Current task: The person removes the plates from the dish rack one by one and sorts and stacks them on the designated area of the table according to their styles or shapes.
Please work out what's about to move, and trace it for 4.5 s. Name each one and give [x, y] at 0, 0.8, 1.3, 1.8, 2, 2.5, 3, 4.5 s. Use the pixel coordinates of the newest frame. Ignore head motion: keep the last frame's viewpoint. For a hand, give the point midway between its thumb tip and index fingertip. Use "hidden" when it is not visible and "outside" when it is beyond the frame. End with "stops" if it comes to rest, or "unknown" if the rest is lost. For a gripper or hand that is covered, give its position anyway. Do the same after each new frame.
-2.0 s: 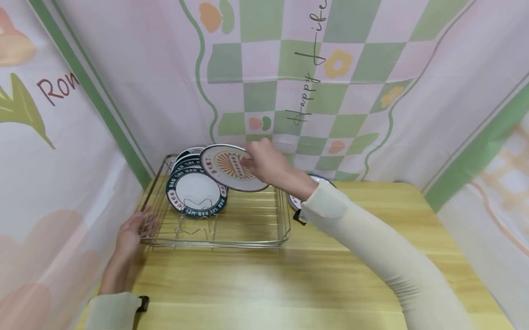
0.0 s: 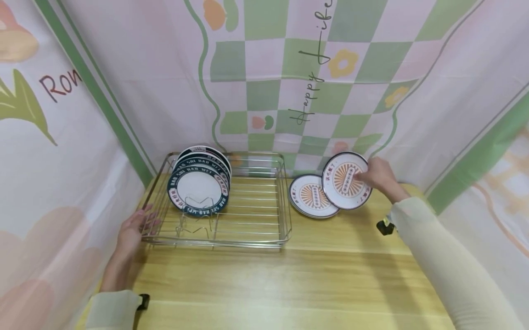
white plate with orange sunburst: [347, 181] [346, 191] [340, 194] [336, 195] [335, 195] [331, 194] [320, 193] [315, 193]
right hand: [370, 175] [368, 191] [365, 195] [362, 199] [361, 199] [354, 199] [345, 200] [343, 203]

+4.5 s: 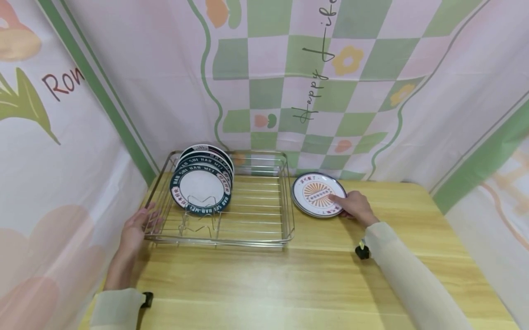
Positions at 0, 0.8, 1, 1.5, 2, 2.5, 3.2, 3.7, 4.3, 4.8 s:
right hand: [346, 202] [353, 190] [349, 182] [316, 163] [275, 156] [235, 163] [225, 173] [225, 181] [221, 188] [222, 182]

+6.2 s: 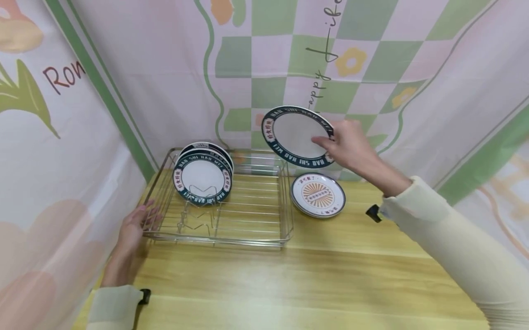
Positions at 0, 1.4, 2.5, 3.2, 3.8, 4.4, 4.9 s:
teal-rimmed lettered plate: [299, 137] [351, 222] [341, 249] [329, 256] [326, 256] [321, 255] [313, 258]
right hand: [323, 136] [383, 219] [371, 247] [361, 253] [363, 258] [365, 258] [369, 241]

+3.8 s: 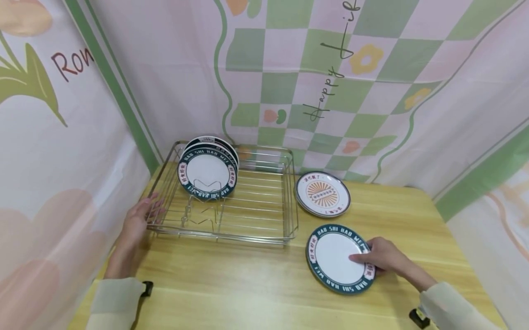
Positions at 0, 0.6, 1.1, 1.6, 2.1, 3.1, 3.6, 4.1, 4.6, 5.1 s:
right hand: [367, 259] [369, 259] [374, 243] [367, 212] [332, 175] [247, 160] [233, 159] [229, 166] [226, 176] [227, 176]

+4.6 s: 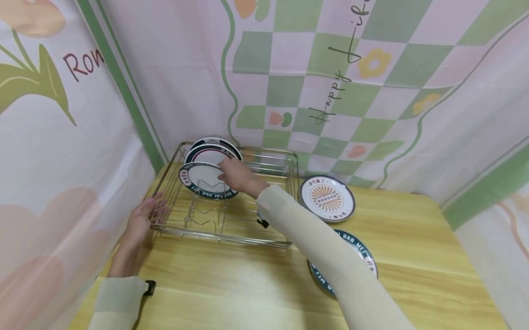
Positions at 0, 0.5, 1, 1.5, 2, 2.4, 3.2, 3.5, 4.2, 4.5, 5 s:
teal-rimmed lettered plate: [209, 181] [210, 181] [212, 170] [235, 156] [267, 157] [304, 162] [376, 205] [380, 230] [367, 254] [362, 256] [358, 260]
right hand: [230, 177] [231, 178] [240, 169] [258, 155] [291, 155] [332, 168] [404, 211] [403, 230] [392, 255] [388, 254] [386, 258]

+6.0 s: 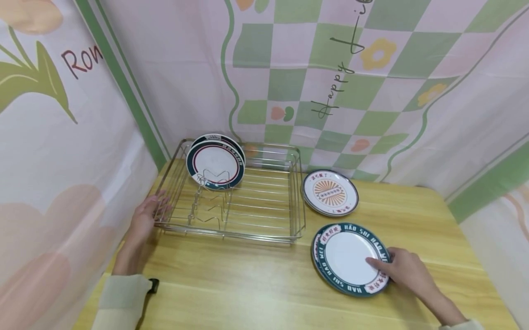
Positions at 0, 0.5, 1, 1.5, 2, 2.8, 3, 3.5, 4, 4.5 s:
teal-rimmed lettered plate: [353, 258] [350, 258] [345, 257] [339, 259] stops
right hand: [387, 263] [385, 266] [381, 264] [386, 239] [358, 201] [284, 155] [271, 149] [248, 149] [240, 154] [237, 156]

